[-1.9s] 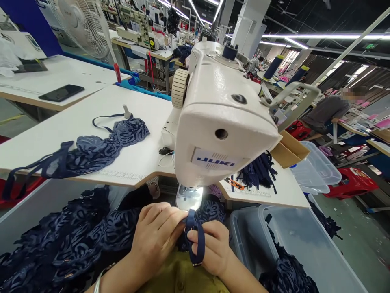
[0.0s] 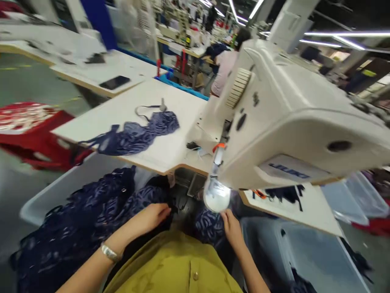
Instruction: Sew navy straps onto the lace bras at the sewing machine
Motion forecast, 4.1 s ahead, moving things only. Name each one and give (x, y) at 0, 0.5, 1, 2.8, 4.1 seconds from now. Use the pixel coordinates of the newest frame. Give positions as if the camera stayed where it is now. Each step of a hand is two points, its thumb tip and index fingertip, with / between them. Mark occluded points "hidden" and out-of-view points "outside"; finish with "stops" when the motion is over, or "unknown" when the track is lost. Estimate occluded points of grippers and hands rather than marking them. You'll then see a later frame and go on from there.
navy lace bra: (210, 225) (238, 246) outside hidden hidden
navy lace bra: hidden hidden hidden (244, 275) (234, 233)
left hand: (172, 218)/(168, 217) (214, 228)/(214, 231) (214, 234)/(214, 228) (190, 188)/(191, 188) (215, 216)/(230, 207)
right hand: (222, 214)/(220, 217) (266, 226)/(256, 225) outside (316, 262)/(300, 271) (231, 199)/(236, 206)

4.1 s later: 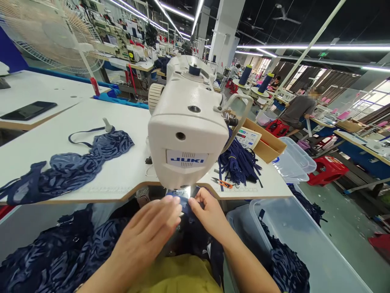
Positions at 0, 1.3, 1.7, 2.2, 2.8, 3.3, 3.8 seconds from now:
navy lace bra: (194, 230) (195, 226) (195, 226) (194, 225) (197, 227) (195, 226) (185, 232)
left hand: (174, 222)/(183, 208) (173, 218)/(180, 200) (169, 220)/(179, 201) (174, 217)/(178, 200) (178, 214)/(181, 199) (124, 212)/(128, 211) (171, 224)/(187, 209)
right hand: (190, 200)/(195, 205) (190, 191)/(191, 200) (190, 191)/(191, 200) (189, 192)/(189, 201) (194, 199)/(196, 206) (203, 202)/(202, 203) (187, 196)/(188, 194)

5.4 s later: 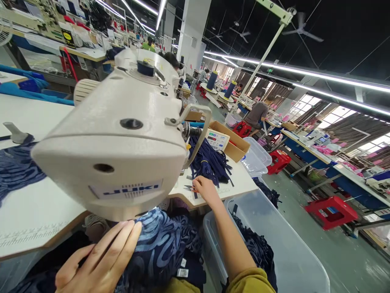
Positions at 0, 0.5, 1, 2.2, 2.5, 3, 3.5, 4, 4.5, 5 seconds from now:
navy lace bra: hidden hidden (150, 247) (138, 276) (141, 273) (150, 258) (152, 258) (154, 256) (161, 251) (162, 251)
navy bra strap: hidden hidden hidden (166, 208) (161, 214) (155, 220) (151, 222) (152, 219) hidden hidden
right hand: (195, 181)/(194, 185) (213, 168)/(214, 169) (217, 173)/(213, 175) (165, 200)/(168, 202) (159, 213)/(159, 212) (154, 218)/(158, 218) (151, 218)/(155, 218) (155, 214)/(154, 213) (153, 205)/(143, 208) (153, 203)/(142, 202)

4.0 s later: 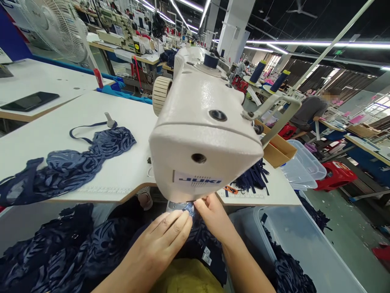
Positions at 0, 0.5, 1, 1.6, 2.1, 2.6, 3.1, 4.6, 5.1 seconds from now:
navy lace bra: (194, 236) (198, 234) (200, 235) (200, 234) (197, 235) (200, 235) (201, 235) (148, 232) (164, 241)
navy bra strap: (193, 203) hidden hidden hidden hidden hidden hidden (209, 195) (220, 214)
left hand: (179, 237)/(193, 225) (186, 228)/(194, 211) (189, 224)/(193, 210) (191, 223)/(193, 208) (188, 223)/(190, 208) (187, 225)/(192, 211) (191, 221)/(193, 206) unknown
right hand: (194, 199)/(194, 198) (193, 190)/(184, 191) (193, 189)/(184, 186) (190, 188)/(182, 179) unknown

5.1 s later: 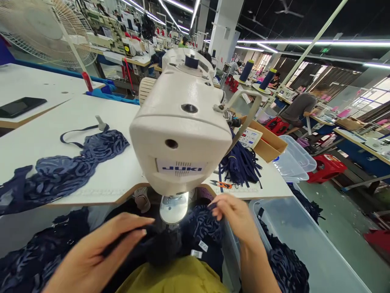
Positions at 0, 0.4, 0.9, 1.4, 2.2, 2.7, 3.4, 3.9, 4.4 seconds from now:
navy lace bra: (159, 235) (172, 241) (168, 255) (169, 255) (182, 248) (175, 248) (179, 253) (179, 252) (178, 236)
navy bra strap: (212, 207) (185, 222) (176, 233) (174, 229) (183, 225) (184, 220) (202, 240) (201, 239) (187, 201)
right hand: (220, 199)/(214, 203) (185, 227)/(182, 223) (178, 236)/(175, 239) (173, 243)/(173, 241) (185, 223)/(182, 218) (186, 237)/(179, 236) (187, 237)/(185, 239) (187, 238)/(185, 239) (185, 208)/(183, 209)

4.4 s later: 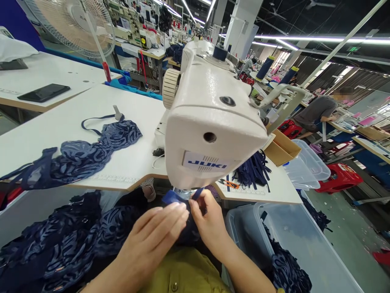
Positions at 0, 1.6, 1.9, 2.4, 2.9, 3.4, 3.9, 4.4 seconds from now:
navy lace bra: (186, 228) (202, 223) (201, 223) (196, 233) (190, 233) (191, 234) (192, 224) (200, 222)
navy bra strap: (196, 195) (194, 196) (198, 197) (204, 198) (208, 213) (206, 210) (197, 194) (193, 197)
left hand: (175, 225)/(188, 213) (185, 214)/(193, 198) (186, 213)/(193, 199) (188, 215)/(192, 205) (181, 217)/(190, 206) (183, 220)/(186, 221) (169, 223)/(192, 213) (183, 213)/(196, 201)

